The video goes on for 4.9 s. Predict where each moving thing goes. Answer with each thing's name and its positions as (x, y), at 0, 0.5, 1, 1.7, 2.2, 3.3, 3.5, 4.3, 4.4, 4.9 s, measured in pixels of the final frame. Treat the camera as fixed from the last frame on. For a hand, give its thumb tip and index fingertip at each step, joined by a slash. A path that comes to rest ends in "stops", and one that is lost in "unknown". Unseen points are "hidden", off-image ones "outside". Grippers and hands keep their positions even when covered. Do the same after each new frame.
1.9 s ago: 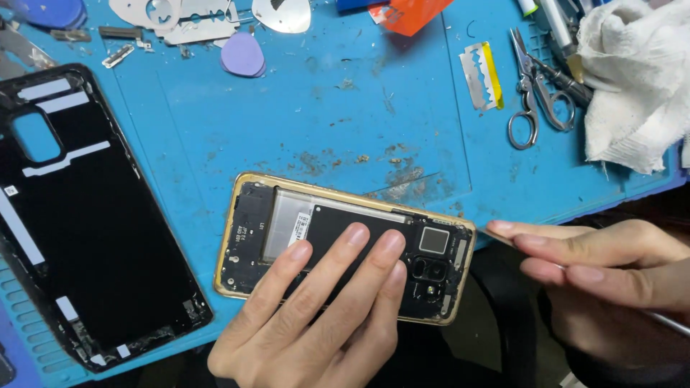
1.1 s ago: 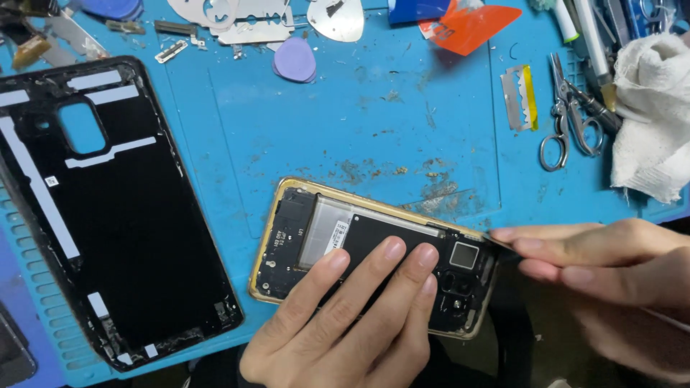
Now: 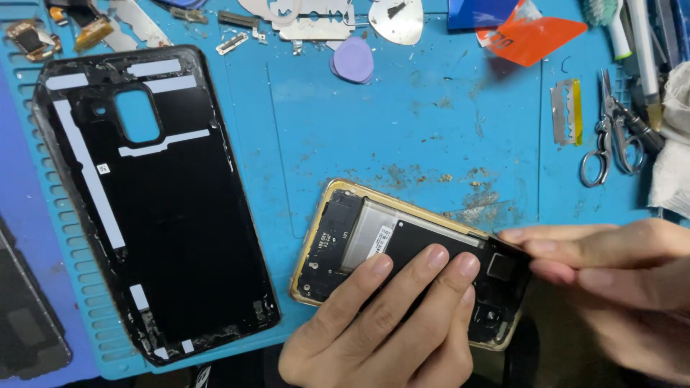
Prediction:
opened gold-framed smartphone: (411, 265) (412, 270) (409, 272) (424, 276) (422, 279) (415, 279) (414, 278) (408, 279) (412, 279) (418, 279)
metal-handled precision knife: (598, 293) (587, 297) (575, 284) (602, 299) (598, 297) (577, 311) (566, 301) (608, 284) (629, 294) (601, 298)
left hand: (456, 284)/(470, 297) (459, 289)/(467, 304) (457, 293)/(473, 291) (462, 292)/(485, 304) (467, 292)/(473, 317) (462, 306)/(463, 316) (463, 300)/(466, 316) (463, 302)/(450, 326) (465, 289)/(454, 323) (470, 290)/(458, 323)
right hand: (567, 281)/(553, 263) (532, 290)/(547, 300) (517, 281)/(548, 273) (561, 295)/(565, 282) (560, 284)/(562, 288) (524, 305)/(540, 295) (509, 301)/(535, 299) (615, 302)/(605, 283) (573, 285)/(566, 260) (545, 305)/(540, 290)

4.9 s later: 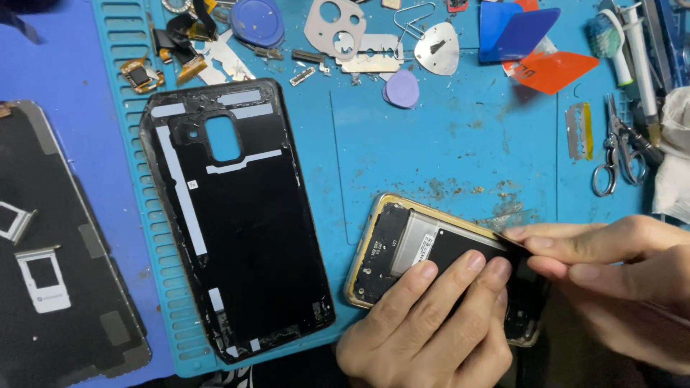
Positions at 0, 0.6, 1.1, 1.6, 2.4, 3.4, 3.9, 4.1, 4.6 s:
opened gold-framed smartphone: (451, 271) (453, 272) (453, 272) (450, 271) (442, 278) (435, 277) (432, 276) (427, 280) (433, 278)
metal-handled precision knife: (604, 282) (585, 271) (573, 269) (564, 263) (532, 261) (531, 255) (502, 287) (490, 296) (494, 292)
left hand: (497, 277)/(489, 306) (497, 290)/(490, 307) (498, 299)/(497, 295) (500, 302)/(496, 303) (501, 300)/(488, 307) (493, 304)/(478, 310) (494, 291)/(489, 297) (498, 289)/(490, 293) (497, 294)/(488, 297)
right hand: (556, 293)/(552, 279) (533, 257)/(526, 268) (534, 262)/(518, 258) (503, 262)/(482, 246) (487, 263)/(481, 254) (486, 232)/(479, 240) (461, 258)/(444, 258) (446, 272)/(438, 270) (445, 275)/(440, 282)

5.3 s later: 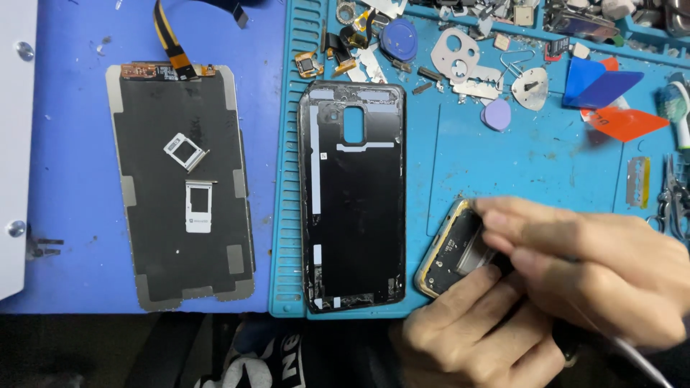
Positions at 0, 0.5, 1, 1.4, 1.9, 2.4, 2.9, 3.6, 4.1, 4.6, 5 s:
metal-handled precision knife: (569, 299) (578, 274) (567, 283) (551, 291) (561, 290) (570, 262) (573, 261) (572, 263) (566, 268) (565, 272) (569, 272)
left hand: (550, 301)/(546, 312) (552, 303)/(532, 311) (557, 307)/(544, 306) (550, 298)/(538, 309) (552, 298)/(547, 299) (550, 302)/(530, 316) (550, 299)/(533, 312) (548, 302)/(534, 314) (556, 309)/(543, 303) (557, 316)/(543, 306) (558, 308)/(539, 312)
right hand: (523, 286)/(530, 276) (536, 244)/(525, 243) (529, 273)/(529, 275) (505, 279)/(499, 276) (522, 282)/(521, 278) (537, 253)/(527, 241) (528, 255)/(533, 258) (514, 248)/(536, 250) (523, 261)/(524, 256) (516, 258)/(531, 271) (516, 256)/(522, 267)

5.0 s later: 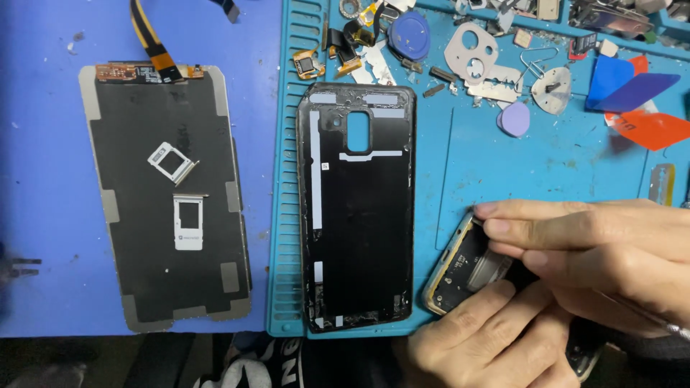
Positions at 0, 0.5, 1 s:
metal-handled precision knife: (588, 285) (589, 285) (683, 238)
right hand: (530, 264)/(536, 277) (527, 261)/(553, 287) (651, 256)/(639, 234)

